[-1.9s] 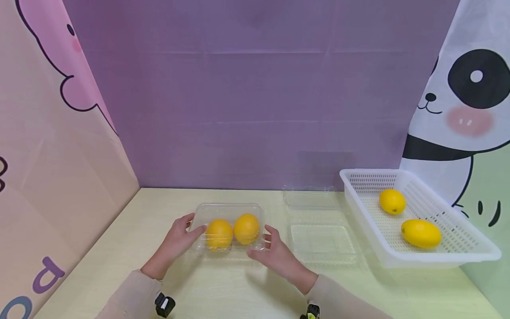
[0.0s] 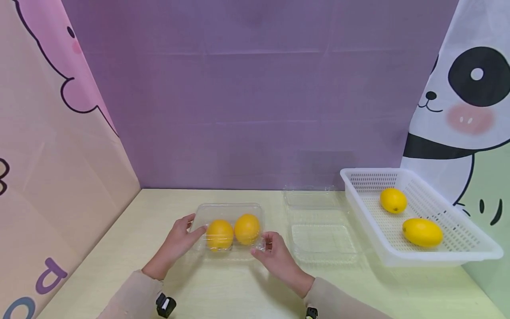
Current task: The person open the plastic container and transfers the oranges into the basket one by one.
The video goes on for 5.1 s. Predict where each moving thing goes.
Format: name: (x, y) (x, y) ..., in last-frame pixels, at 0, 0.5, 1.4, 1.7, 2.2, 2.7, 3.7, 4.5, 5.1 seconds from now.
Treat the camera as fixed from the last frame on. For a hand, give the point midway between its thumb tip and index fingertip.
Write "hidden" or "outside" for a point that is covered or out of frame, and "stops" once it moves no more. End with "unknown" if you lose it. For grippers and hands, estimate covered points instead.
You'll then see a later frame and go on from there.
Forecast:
left hand: (196, 219) (195, 219) (191, 227) (191, 234) (191, 237) (191, 241) (190, 242) (190, 242) (189, 238)

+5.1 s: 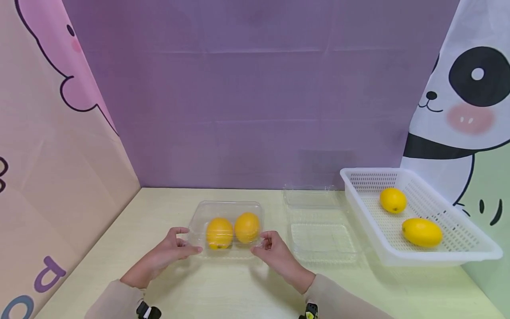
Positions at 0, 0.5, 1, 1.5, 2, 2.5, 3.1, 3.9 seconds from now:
left hand: (189, 237) (190, 232) (196, 230) (196, 228) (197, 224) (196, 215) (193, 202) (198, 201)

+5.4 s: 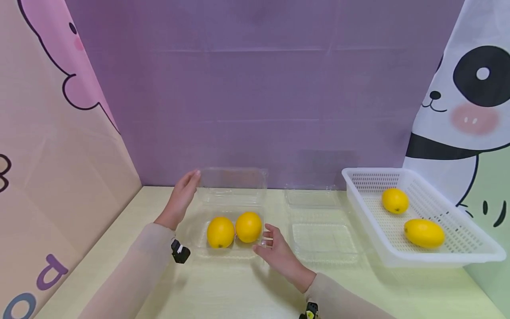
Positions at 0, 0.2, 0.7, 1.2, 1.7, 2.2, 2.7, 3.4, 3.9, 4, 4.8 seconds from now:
left hand: (193, 171) (194, 168) (195, 168) (198, 174) (200, 179) unknown

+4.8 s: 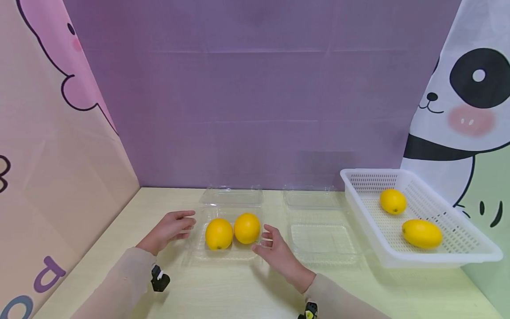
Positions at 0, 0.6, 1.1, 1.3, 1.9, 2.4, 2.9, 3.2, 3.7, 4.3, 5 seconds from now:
right hand: (251, 233) (252, 228) (249, 223) (248, 222) (244, 220) (237, 219) (234, 221) (234, 221) (234, 224) (234, 225) (233, 219)

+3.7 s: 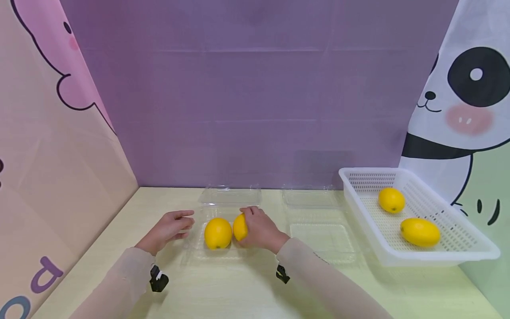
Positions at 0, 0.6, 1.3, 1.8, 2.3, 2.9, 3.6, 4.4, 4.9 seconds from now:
orange: (241, 228) (241, 227) (241, 220) (242, 216) (248, 216) (258, 206) (271, 200) (292, 190) (308, 187)
right hand: (233, 223) (233, 224) (232, 219) (234, 215) (238, 214) (249, 206) (261, 200) (281, 190) (296, 186)

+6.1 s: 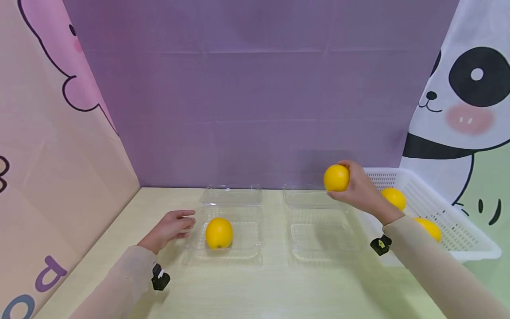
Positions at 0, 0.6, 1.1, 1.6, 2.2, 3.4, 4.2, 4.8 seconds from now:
orange: (336, 178) (350, 177) (358, 177) (365, 178) (366, 183) (379, 213) stops
right hand: (325, 178) (338, 177) (345, 176) (352, 177) (355, 181) (346, 173) (326, 170) (311, 173)

